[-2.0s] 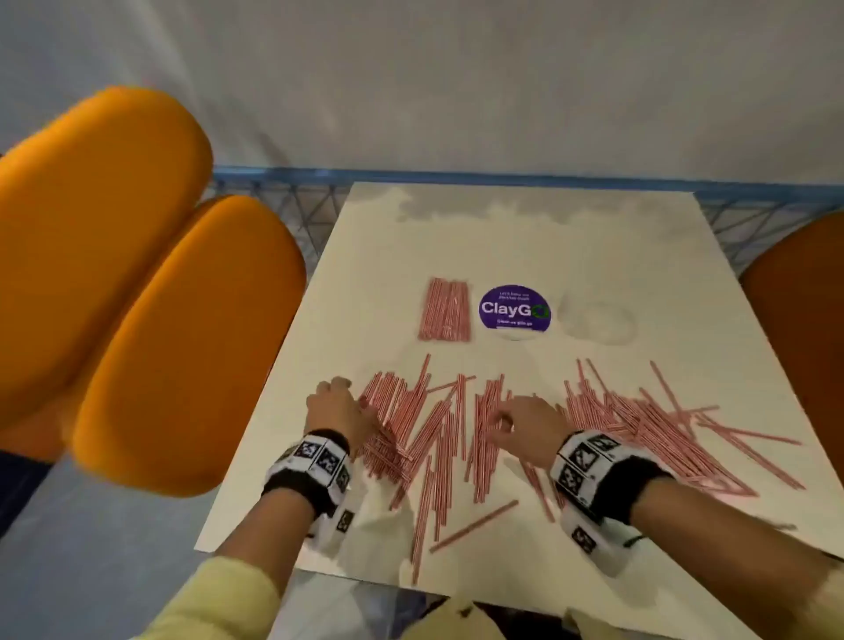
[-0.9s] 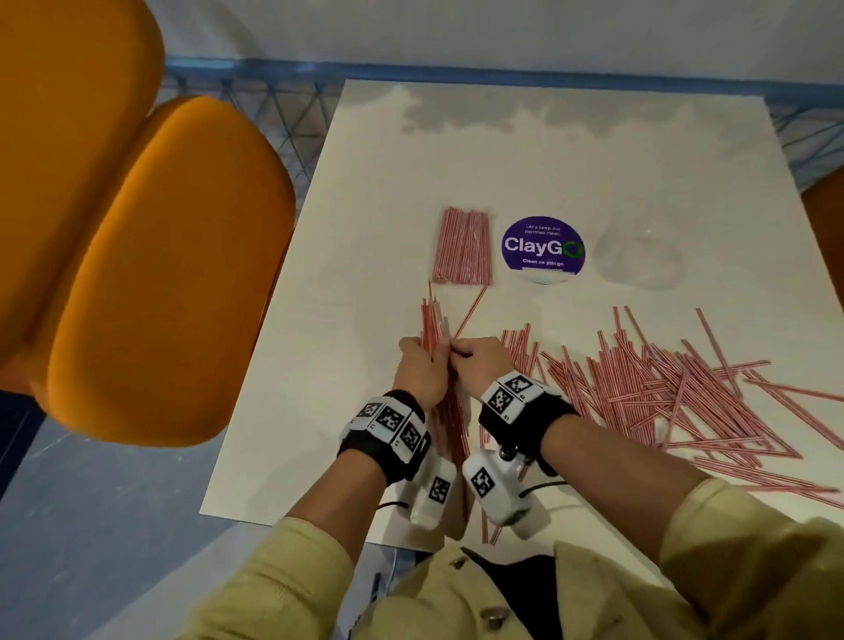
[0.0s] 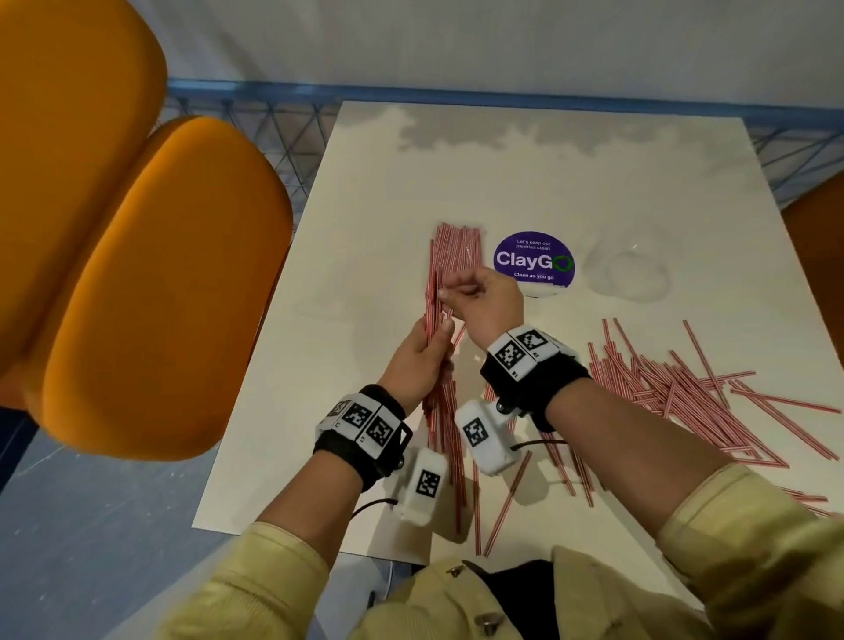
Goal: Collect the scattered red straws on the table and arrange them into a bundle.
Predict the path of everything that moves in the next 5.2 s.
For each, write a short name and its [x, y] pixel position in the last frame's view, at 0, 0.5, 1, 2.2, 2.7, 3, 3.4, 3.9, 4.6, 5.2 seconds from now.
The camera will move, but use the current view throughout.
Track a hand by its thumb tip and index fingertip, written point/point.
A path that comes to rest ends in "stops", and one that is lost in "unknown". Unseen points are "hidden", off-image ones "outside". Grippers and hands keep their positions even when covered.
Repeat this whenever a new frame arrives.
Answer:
bundle of red straws: [435, 333] [404, 304] [418, 286] [444, 287] [467, 276] [517, 238] [598, 196] [623, 240] [615, 243] [615, 243]
left hand: [450, 317]/[452, 333] [409, 286]/[407, 289] [441, 287]/[456, 290] [431, 226]/[440, 226] [445, 221]/[454, 223] [507, 201]/[496, 192] [565, 142]/[558, 142] [610, 212]/[623, 190] [540, 429]/[527, 413] [487, 458]/[491, 426]
right hand: [438, 293]/[440, 284] [460, 309]/[427, 357] [430, 324]/[432, 302] [432, 314]/[428, 308] [477, 262]/[468, 293] [532, 243]/[528, 272] [672, 204]/[671, 202] [662, 248]/[662, 251] [546, 359]/[550, 361] [515, 410]/[517, 409]

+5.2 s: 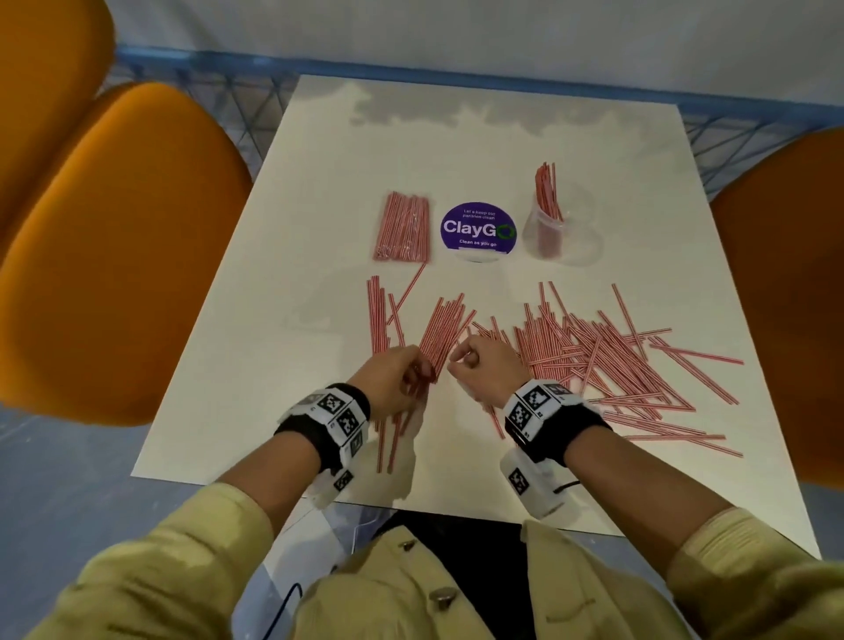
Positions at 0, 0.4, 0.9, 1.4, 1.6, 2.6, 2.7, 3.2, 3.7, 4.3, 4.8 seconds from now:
bundle of red straws: [438, 346] [422, 348] [420, 342] [446, 331] [448, 330] [384, 250] [387, 242] [438, 271] [444, 276] [492, 206] [545, 179]
left hand: [423, 406]/[428, 376] [411, 420]/[378, 369] [394, 306]/[359, 304] [444, 313]/[430, 321] [444, 306]/[428, 315] [367, 206]/[379, 215] [380, 209]/[382, 210] [449, 239]/[448, 270] [446, 228]/[457, 253] [499, 172]/[474, 167] [549, 139]/[538, 124]
right hand: [450, 362]/[452, 360] [448, 353]/[462, 338] [447, 340]/[472, 326] [451, 324]/[445, 316] [451, 326]/[442, 315] [440, 267]/[408, 295] [432, 258]/[406, 286] [462, 188]/[453, 194] [444, 199]/[444, 188] [504, 236]/[498, 247] [552, 192]/[541, 204]

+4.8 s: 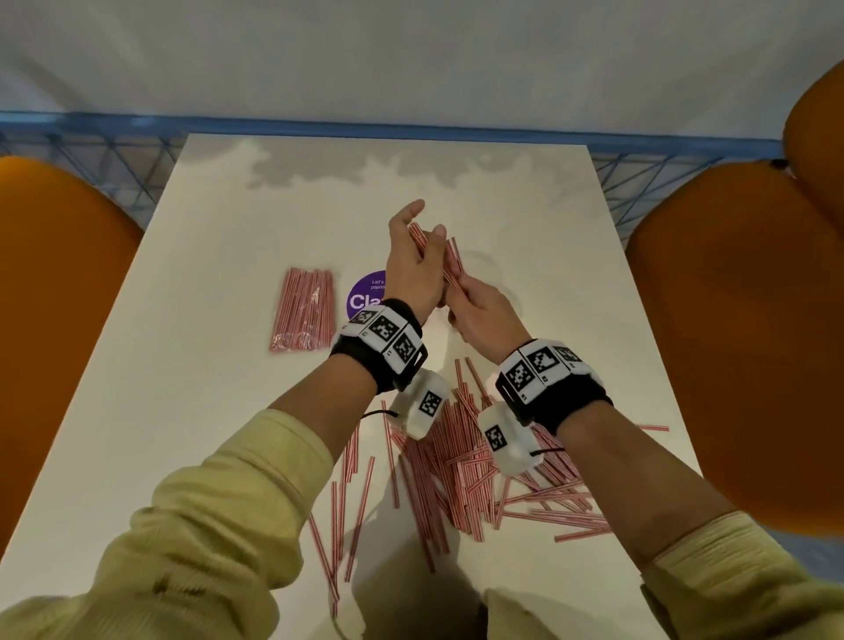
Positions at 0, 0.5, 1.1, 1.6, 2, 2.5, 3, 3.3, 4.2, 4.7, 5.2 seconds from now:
bundle of red straws: [437, 264] [450, 260] [457, 276] hidden hidden hidden hidden hidden hidden hidden hidden
bundle of red straws: hidden hidden hidden [382, 475] [360, 470] [372, 465] [381, 457] [375, 455] [309, 398] [345, 429] [334, 374]
left hand: [433, 225]/[423, 206] [427, 203]/[430, 201] [425, 245]/[407, 212] [336, 443]/[292, 400] [361, 516]/[325, 459] [347, 485]/[341, 476] [368, 454]/[369, 465] [374, 440]/[362, 453] [311, 366]/[317, 386] [361, 409]/[362, 441] [326, 347]/[365, 349]
right hand: [444, 282]/[434, 295] [497, 282]/[506, 282] [504, 276]/[504, 286] [395, 434]/[419, 405] [385, 471]/[388, 429] [384, 484]/[403, 435] [390, 454]/[387, 454] [391, 461]/[381, 452] [339, 402]/[325, 437] [358, 299]/[346, 286] [358, 378]/[359, 385]

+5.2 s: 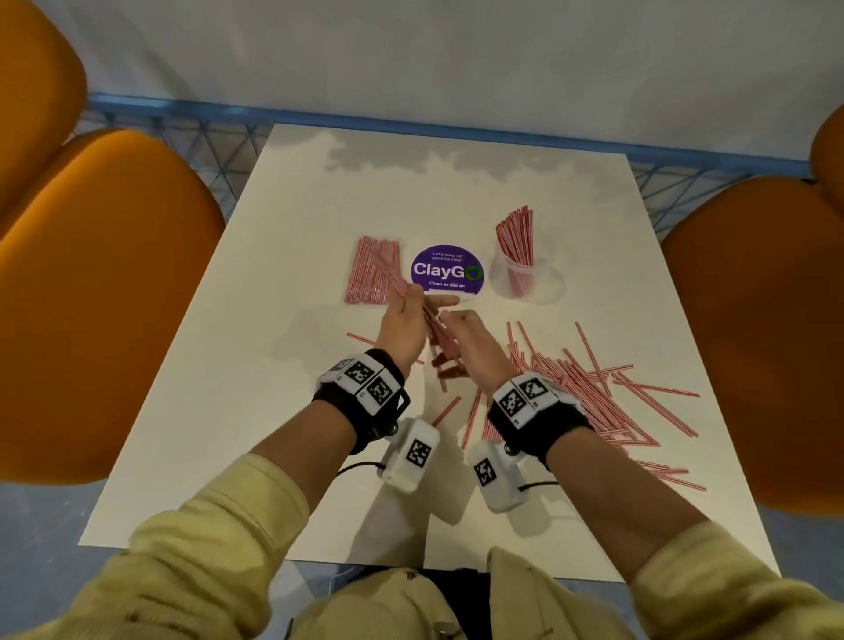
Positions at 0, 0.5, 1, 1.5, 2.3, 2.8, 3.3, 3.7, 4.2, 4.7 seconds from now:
bundle of red straws: [419, 306] [471, 259] [518, 235] [517, 228] [509, 248] hidden hidden hidden hidden hidden
bundle of red straws: hidden [504, 405] [504, 405] [504, 405] [504, 405] [496, 399] [479, 393] [483, 393] [475, 381] [459, 352]
left hand: [415, 283]/[444, 289] [465, 233]/[449, 216] [522, 200]/[511, 193] [511, 183]/[505, 182] [405, 321]/[399, 303] [443, 383]/[426, 377] [463, 392]/[452, 381] [476, 378]/[476, 406] [475, 348]/[473, 372] [457, 314]/[471, 344]
right hand: [442, 308]/[437, 320] [478, 291]/[475, 301] [509, 262]/[510, 275] [541, 252]/[558, 240] [498, 334]/[508, 320] [490, 366]/[497, 345] [480, 393]/[508, 372] [484, 377]/[487, 380] [482, 367]/[468, 366] [464, 335]/[473, 324]

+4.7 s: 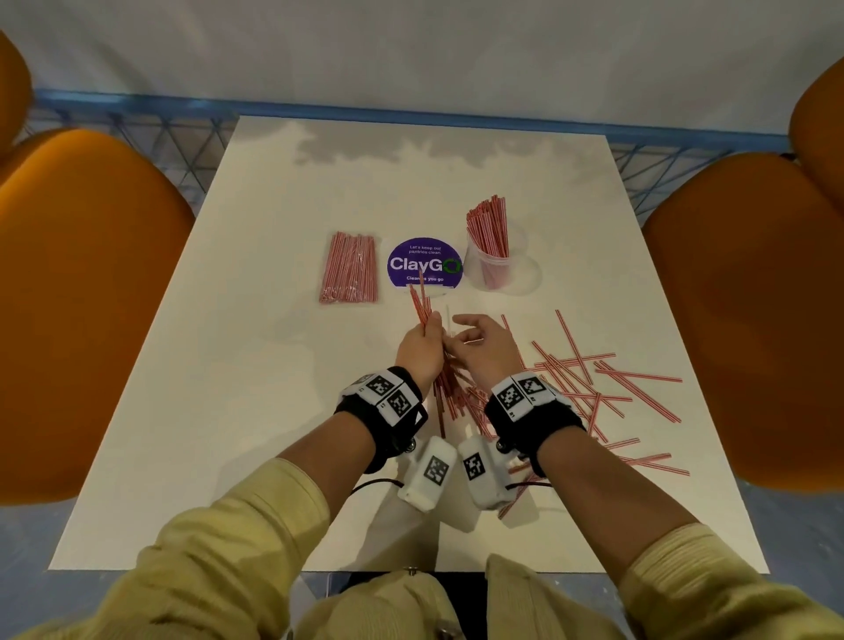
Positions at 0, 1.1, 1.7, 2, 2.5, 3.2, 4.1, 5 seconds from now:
bundle of red straws: [437, 350] [442, 355] [433, 274] [460, 237] [484, 213] [495, 229] [488, 238] hidden
bundle of red straws: hidden hidden hidden [523, 426] [523, 426] [523, 426] [518, 416] [478, 382]
left hand: [433, 311]/[448, 342] [459, 315]/[456, 348] [431, 246]/[442, 255] [450, 194]/[432, 187] [475, 168]/[468, 168] [490, 210]/[492, 192] [413, 349]/[408, 334] [485, 400]/[466, 393]
right hand: [441, 332]/[451, 320] [457, 255]/[442, 248] [449, 293]/[445, 291] [471, 264]/[465, 278] [490, 224]/[484, 246] [512, 249]/[520, 249] [540, 467]/[537, 370] [485, 396]/[494, 384]

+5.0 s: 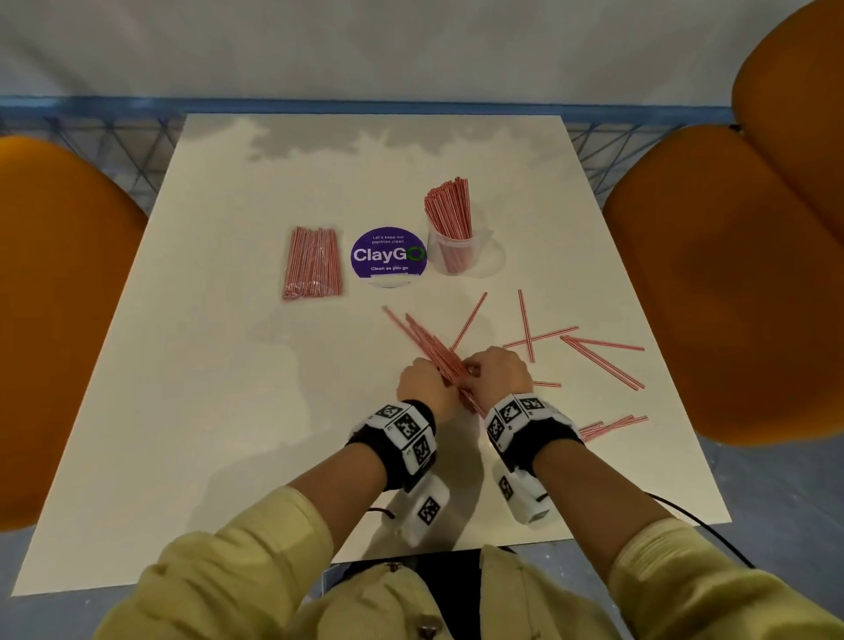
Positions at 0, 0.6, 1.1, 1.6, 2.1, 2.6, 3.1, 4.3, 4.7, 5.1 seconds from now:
bundle of red straws: [448, 366] [442, 363] [416, 338] [434, 320] [384, 281] [394, 271] [396, 275] [416, 273] [422, 220] [433, 186]
left hand: [455, 383]/[437, 378] [436, 339]/[426, 353] [403, 306]/[409, 320] [445, 308]/[442, 323] [384, 264]/[391, 269] [407, 274]/[425, 279] [357, 204]/[344, 196] [370, 202]/[376, 197] [411, 193]/[391, 173] [418, 144]/[409, 134]
right hand: [455, 379]/[464, 367] [453, 365]/[440, 373] [436, 356]/[422, 329] [438, 286]/[430, 295] [451, 294]/[417, 324] [405, 301]/[397, 294] [399, 313]/[404, 330] [432, 250]/[413, 286] [440, 220]/[436, 264] [477, 222]/[487, 219]

